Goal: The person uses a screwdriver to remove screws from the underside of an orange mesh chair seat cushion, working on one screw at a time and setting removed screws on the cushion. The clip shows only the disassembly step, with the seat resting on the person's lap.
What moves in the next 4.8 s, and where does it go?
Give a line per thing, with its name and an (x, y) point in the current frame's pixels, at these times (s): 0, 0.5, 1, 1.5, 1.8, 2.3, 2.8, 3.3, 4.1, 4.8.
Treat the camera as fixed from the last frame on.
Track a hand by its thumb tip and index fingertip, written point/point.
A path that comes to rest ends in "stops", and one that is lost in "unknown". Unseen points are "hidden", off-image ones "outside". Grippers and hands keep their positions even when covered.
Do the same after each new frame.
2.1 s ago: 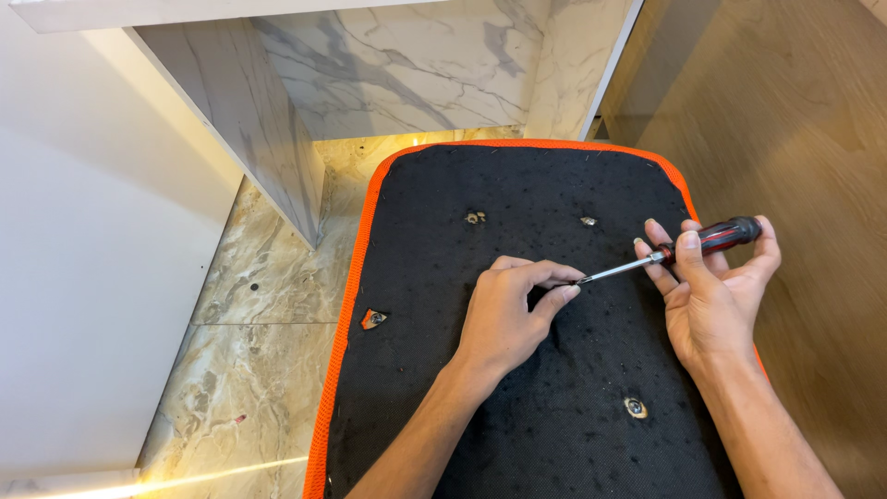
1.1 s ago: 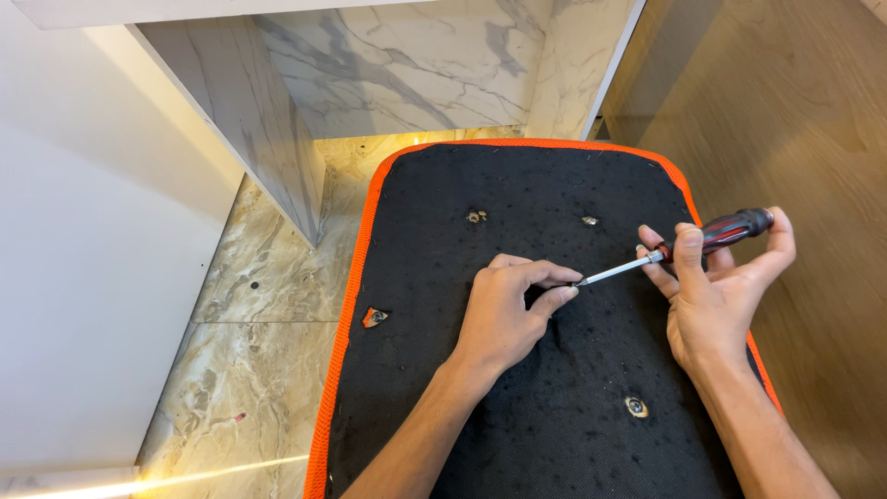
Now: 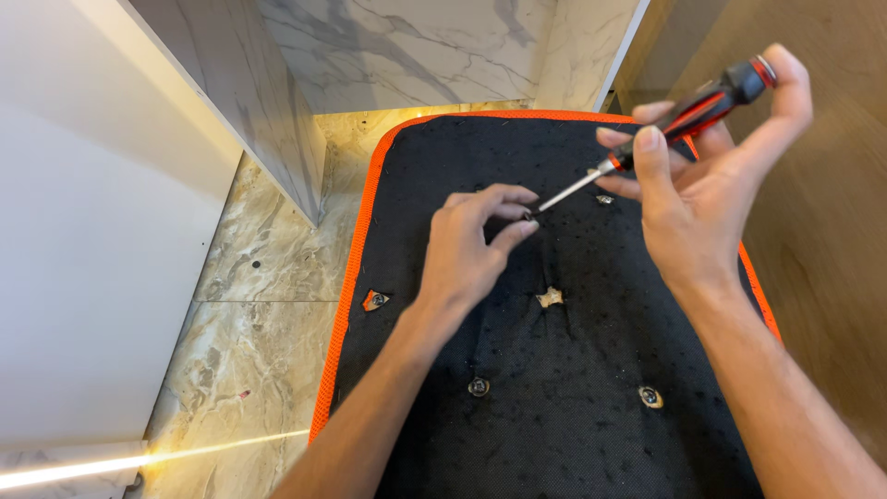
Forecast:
red and black screwdriver: (651, 144) (513, 93) (503, 94) (500, 89) (494, 84) (468, 84) (494, 90) (475, 92) (485, 87) (494, 93)
small dark screw: (529, 215) (479, 184) stops
left hand: (530, 226)/(529, 196) (492, 185)/(489, 162) (485, 191)/(482, 177) (489, 191)/(479, 165) (489, 204)/(473, 169) (485, 220)/(474, 183) (485, 219)/(474, 183) (484, 218)/(470, 182) (485, 217)/(451, 176) (485, 216)/(449, 176)
right hand: (642, 138)/(770, 74) (505, 93)/(553, 2) (485, 101)/(520, 3) (489, 103)/outside (487, 89)/outside (460, 95)/outside (475, 90)/outside (455, 102)/(459, 8) (468, 88)/outside (467, 98)/(493, 6)

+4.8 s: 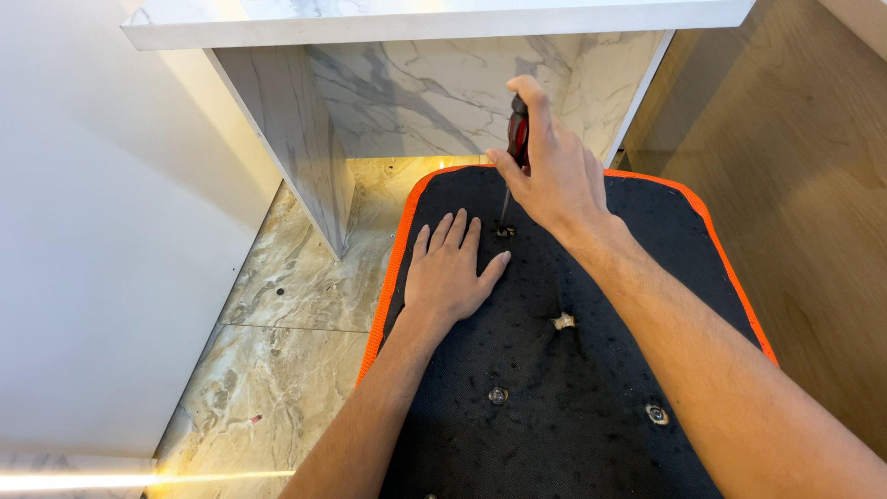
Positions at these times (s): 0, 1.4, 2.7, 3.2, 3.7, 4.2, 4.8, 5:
red and black screwdriver: (517, 150) (514, 150) (499, 148) (512, 146) (488, 150) (491, 151) stops
left hand: (504, 256)/(471, 219) (504, 257)/(473, 220) (506, 257)/(476, 221) (505, 256)/(477, 221) (505, 256)/(479, 220) (504, 256)/(495, 223) stops
right hand: (493, 153)/(519, 82) (503, 166)/(515, 87) (480, 154)/(495, 82) (498, 146)/(509, 65) (477, 169)/(472, 84) (476, 166)/(479, 95) (489, 142)/(496, 74) (481, 147)/(487, 83)

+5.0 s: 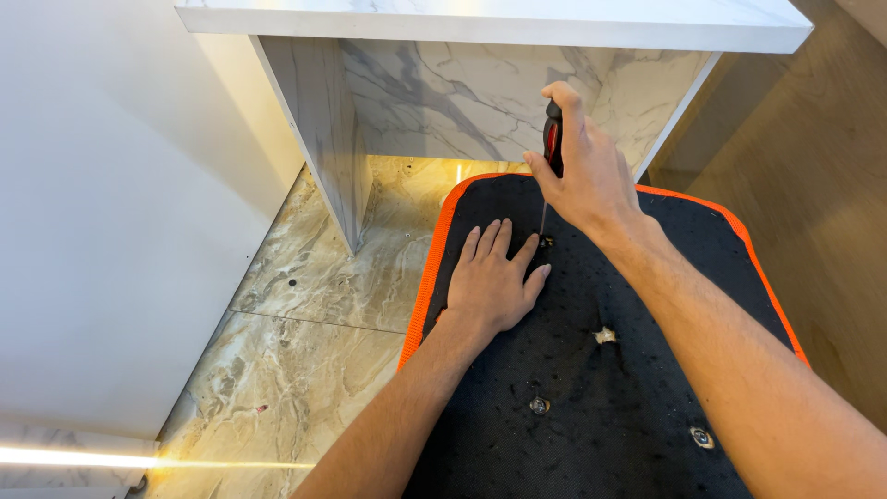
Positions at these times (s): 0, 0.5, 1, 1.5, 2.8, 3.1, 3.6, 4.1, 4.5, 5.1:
red and black screwdriver: (552, 155) (563, 155) (562, 156) (556, 158) (575, 153) (571, 142) (564, 149) (556, 151) (571, 151) (564, 156)
left hand: (546, 268)/(532, 232) (546, 268)/(532, 232) (544, 267)/(530, 231) (544, 266)/(518, 228) (539, 262)/(503, 222) (538, 261)/(502, 221) (539, 261)/(504, 222) (539, 259)/(508, 221) (537, 261)/(528, 230) (538, 261)/(527, 229)
right hand: (533, 152)/(552, 88) (549, 144)/(565, 73) (551, 165)/(566, 89) (540, 169)/(567, 97) (562, 142)/(589, 72) (558, 131)/(589, 78) (547, 150)/(574, 86) (537, 152)/(553, 89) (564, 147)/(587, 74) (546, 151)/(573, 84)

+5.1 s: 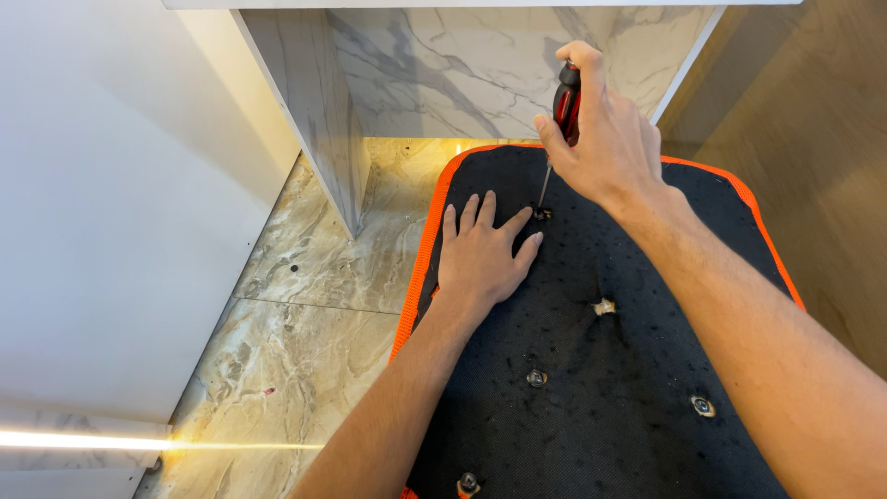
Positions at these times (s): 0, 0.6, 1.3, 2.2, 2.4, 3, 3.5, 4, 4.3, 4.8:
left hand: (538, 238)/(526, 207) (536, 241)/(527, 210) (536, 242)/(531, 212) (533, 241)/(529, 210) (533, 241)/(529, 211) (534, 241)/(529, 212) (533, 241)/(528, 211) (533, 241)/(528, 212) (532, 240)/(504, 203) unknown
right hand: (544, 123)/(571, 50) (545, 128)/(575, 55) (537, 130)/(560, 56) (545, 119)/(570, 52) (545, 120)/(569, 53) (556, 123)/(581, 48) (547, 126)/(579, 54) (549, 121)/(573, 49) (543, 126)/(566, 51) (531, 135)/(545, 50)

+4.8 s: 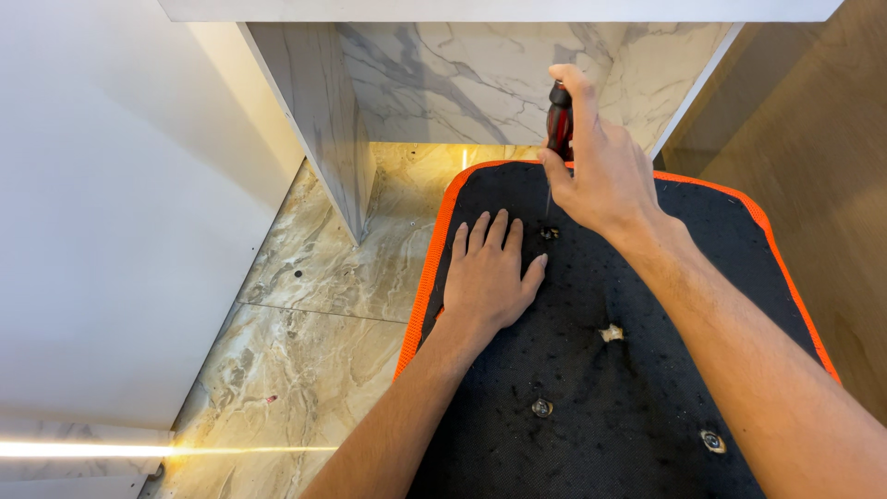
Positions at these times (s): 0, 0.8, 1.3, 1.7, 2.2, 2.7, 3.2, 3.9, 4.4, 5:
red and black screwdriver: (557, 146) (562, 141) (572, 143) (561, 148) (570, 145) (576, 145) (571, 147) (565, 146) (569, 147) (592, 148)
right hand: (542, 154)/(558, 69) (550, 147)/(569, 68) (557, 147)/(588, 75) (542, 154)/(566, 77) (552, 149)/(585, 76) (559, 150)/(591, 74) (555, 148)/(586, 76) (548, 142)/(573, 72) (547, 146)/(572, 77) (579, 125)/(608, 105)

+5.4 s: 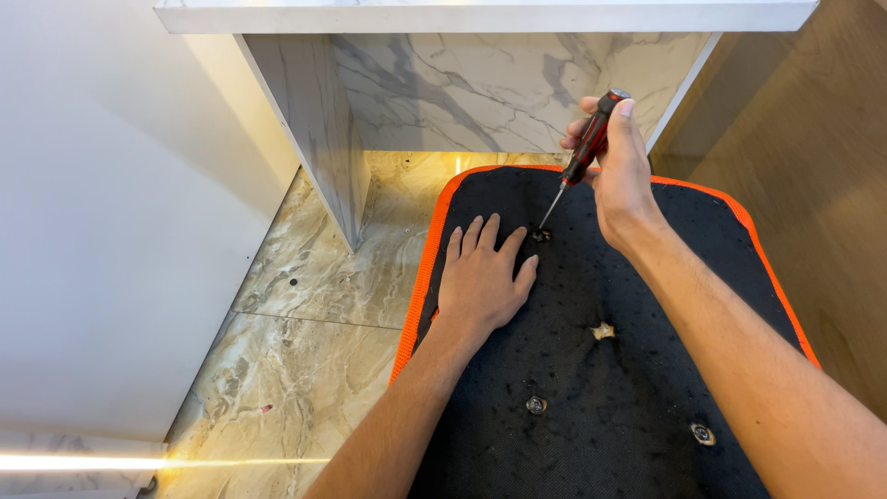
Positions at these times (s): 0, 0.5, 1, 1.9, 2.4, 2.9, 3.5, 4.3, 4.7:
red and black screwdriver: (581, 155) (579, 155) (566, 155) (556, 158) (556, 160) (558, 163) (539, 166) (560, 169) (557, 175)
right hand: (621, 108)/(582, 111) (622, 108)/(577, 112) (608, 107)/(559, 115) (593, 84)/(542, 121) (566, 90)/(553, 119) (570, 91)/(560, 141) (544, 96)/(515, 112) (581, 97)/(565, 135) (552, 104)/(564, 154)

